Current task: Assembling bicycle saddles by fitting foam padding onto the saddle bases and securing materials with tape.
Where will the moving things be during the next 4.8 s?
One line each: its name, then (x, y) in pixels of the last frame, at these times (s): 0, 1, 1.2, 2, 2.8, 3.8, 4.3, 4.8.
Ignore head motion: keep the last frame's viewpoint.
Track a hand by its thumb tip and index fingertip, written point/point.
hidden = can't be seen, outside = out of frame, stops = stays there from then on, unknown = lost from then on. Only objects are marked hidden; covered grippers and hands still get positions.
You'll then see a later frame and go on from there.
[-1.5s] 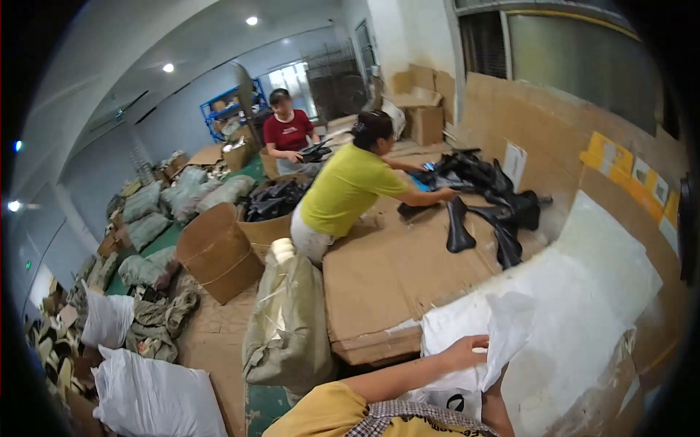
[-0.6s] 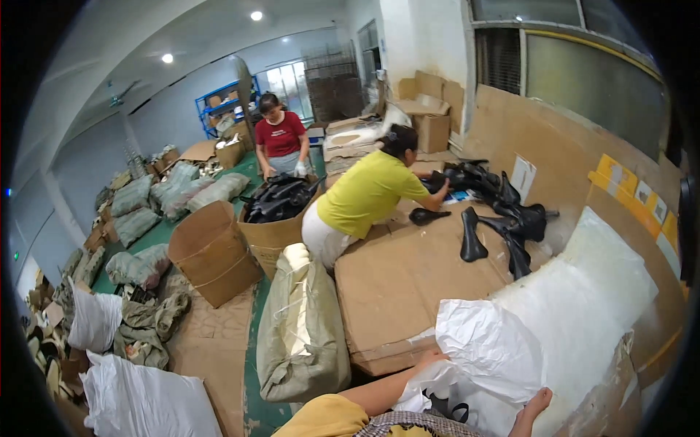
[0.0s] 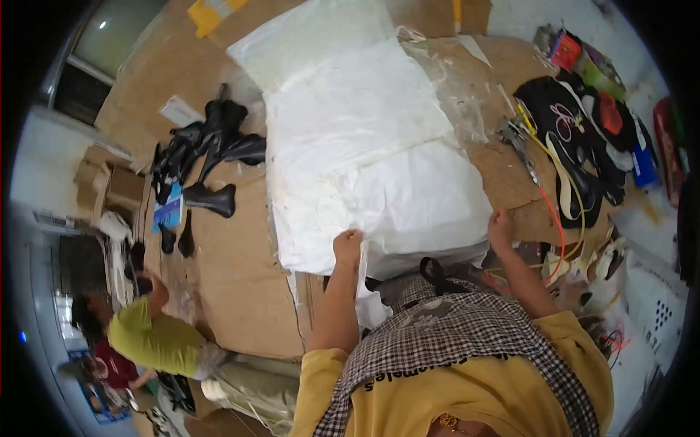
white paper sheet: (421, 208) (423, 185) (412, 177) (406, 174) (412, 202) (307, 193) stops
white paper sheet: (370, 297) (355, 277) (353, 267) (333, 285) (361, 309) (310, 361) (277, 375) (272, 386)
left hand: (353, 235)/(352, 234) (344, 215)/(343, 218) (333, 208)/(332, 211) (325, 216)/(317, 210) (358, 266)/(358, 268) (254, 357)/(257, 357) (236, 385)/(238, 381) (280, 415)/(274, 405)
right hand: (486, 215)/(487, 213) (439, 164)/(438, 160) (432, 153)/(433, 150) (432, 160)/(428, 143) (476, 224)/(481, 216) (305, 341)/(294, 330) (294, 382)/(288, 374) (274, 365)/(273, 364)

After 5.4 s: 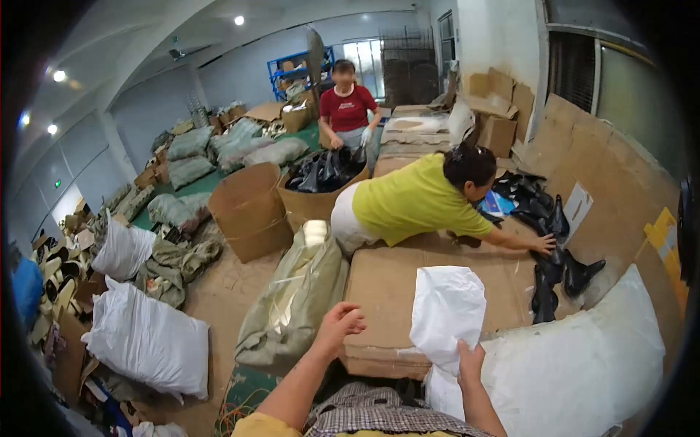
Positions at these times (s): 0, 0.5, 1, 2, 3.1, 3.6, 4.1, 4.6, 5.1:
white paper sheet: (448, 317) (400, 331) (394, 348) (397, 352) (490, 374) (500, 371) (523, 355) (521, 368) (493, 357)
left hand: (358, 314)/(359, 310) (401, 350)/(404, 348) (381, 347)/(378, 342) (353, 342)/(354, 339) (400, 369)/(393, 367) (442, 419)/(461, 403) (454, 406)/(469, 394) (497, 384)/(511, 372) (487, 371)/(501, 355)
right hand: (456, 344)/(457, 337) (396, 368)/(403, 354) (437, 346)/(434, 347) (453, 376)/(454, 369) (513, 395)/(516, 396) (495, 356)/(498, 353) (504, 355)/(512, 345) (493, 408)/(512, 397) (453, 392)/(463, 377)

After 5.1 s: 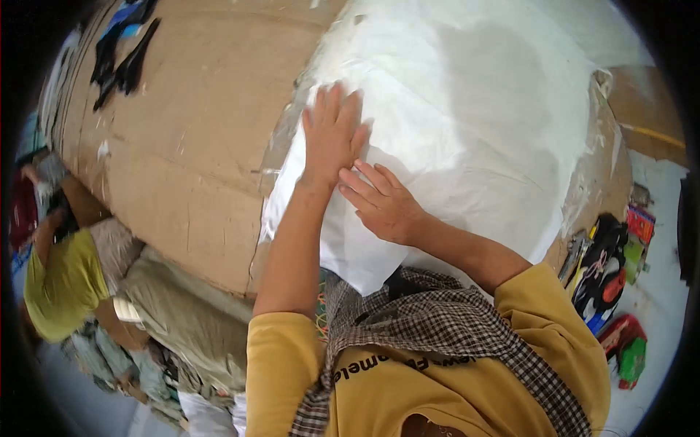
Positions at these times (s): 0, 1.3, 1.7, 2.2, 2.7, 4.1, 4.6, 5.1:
white paper sheet: (345, 213) (351, 197) (366, 182) stops
yellow utility knife: (593, 231) (593, 231) (593, 231) (593, 231) (593, 231) (593, 231) (581, 199) (528, 199)
white plastic tie string: hidden hidden hidden (202, 381) (202, 381) hidden (239, 378) (235, 401)
left hand: (363, 136)/(353, 101) (310, 244)/(307, 235) (274, 348)/(272, 340) (294, 334)/(290, 327) (243, 357)/(240, 347) (490, 293)/(478, 270) (254, 375)/(248, 373) (235, 403)/(234, 399)
right hand: (363, 215)/(348, 190) (393, 289)/(391, 275) (421, 180)/(439, 153) unknown

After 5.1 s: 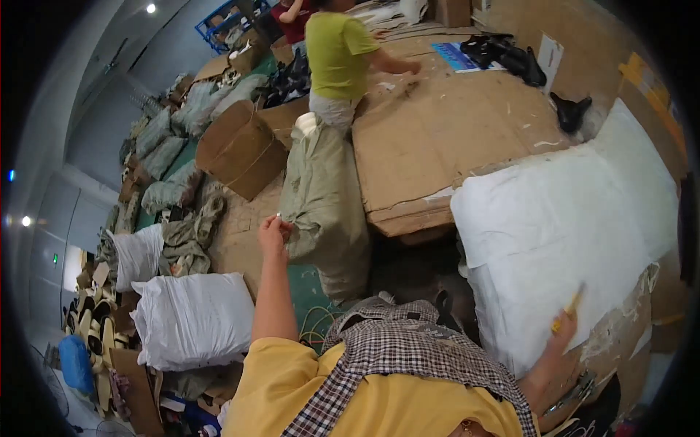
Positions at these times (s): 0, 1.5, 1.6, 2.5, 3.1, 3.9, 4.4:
yellow utility knife: (568, 308) (332, 176) (347, 162) (351, 147) (336, 177) (489, 283) (473, 281)
full green woven sack: (323, 202) (323, 202) (323, 202) (323, 202) (300, 215) (327, 217) (327, 217)
white plastic tie string: (281, 216) (194, 184) (246, 148) (250, 129) (235, 205) (289, 196) (258, 201)
left hand: (277, 218)/(279, 217) (173, 174)/(174, 167) (250, 139)/(254, 138) (247, 132)/(248, 138) (227, 210)/(225, 216) (289, 198)/(284, 208) (324, 188)/(326, 192)
right hand: (558, 314)/(559, 312) (339, 189)/(339, 186) (352, 173)/(354, 168) (357, 155)/(358, 151) (347, 186)/(351, 181) (483, 291)/(486, 300) (466, 290)/(472, 297)

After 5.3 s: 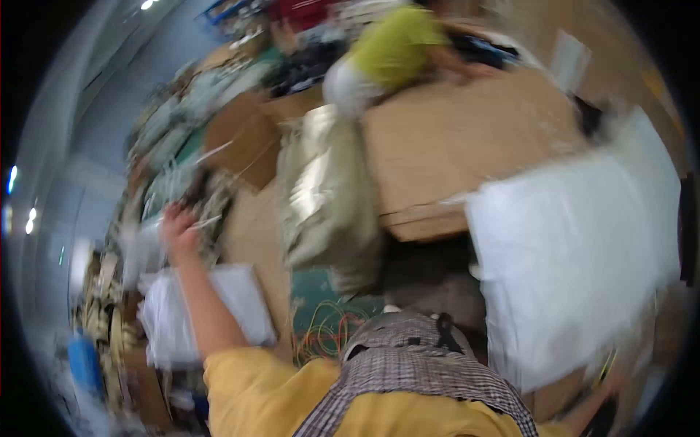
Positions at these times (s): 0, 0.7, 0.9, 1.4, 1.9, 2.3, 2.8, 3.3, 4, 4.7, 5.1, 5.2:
white plastic tie string: (186, 213) outside outside hidden hidden hidden hidden hidden hidden hidden hidden hidden
slack green woven sack: (183, 247) (183, 247) (183, 247) (183, 247) (183, 247) (183, 247) (183, 247) (183, 247) (183, 247) (183, 247) (184, 266) (183, 260)
left hand: (174, 212)/(174, 208) outside outside outside unknown
right hand: (619, 359)/(624, 360) (353, 239)/(349, 238) (317, 279)/(315, 278) (339, 324)/(343, 323) (322, 404)/(322, 399) (320, 371)/(321, 366) (335, 305)/(334, 304) (300, 261)/(301, 263) (232, 207)/(232, 208) (195, 245)/(197, 245) (200, 240)/(201, 241) (198, 230)/(200, 229)

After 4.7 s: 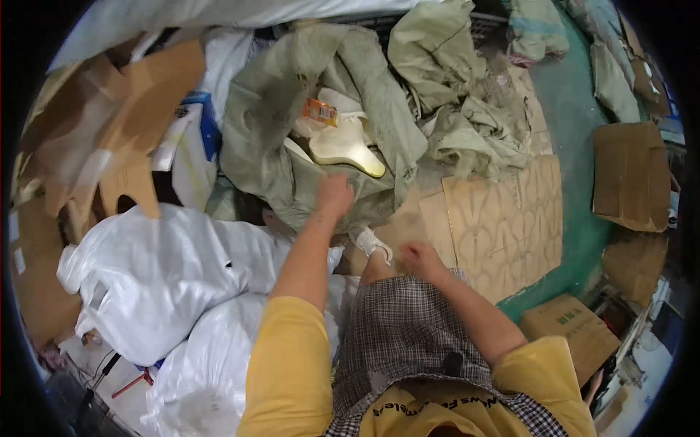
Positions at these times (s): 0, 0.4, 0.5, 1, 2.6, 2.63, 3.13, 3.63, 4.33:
slack green woven sack: (323, 126) (309, 150) (325, 142) (326, 130) stops
white foam saddle pad: (342, 104) (342, 104) (342, 104) (349, 111) (344, 100) (345, 100) (347, 100) (355, 97) (355, 97)
left hand: (347, 189)/(345, 184) (314, 225)/(316, 227) (302, 234)/(304, 237) (303, 195)/(306, 189) (345, 130)/(343, 133) (344, 130)/(343, 133) (342, 131)/(348, 132) (350, 131)/(350, 133) (355, 129)/(349, 129)
right hand: (405, 253)/(403, 250) (399, 146)/(397, 143) (426, 132)/(428, 130) (374, 129)/(382, 128) (361, 149)/(362, 153) (362, 148)/(362, 153) (365, 143)/(361, 146) (372, 148)/(371, 153) (374, 151)/(374, 156)

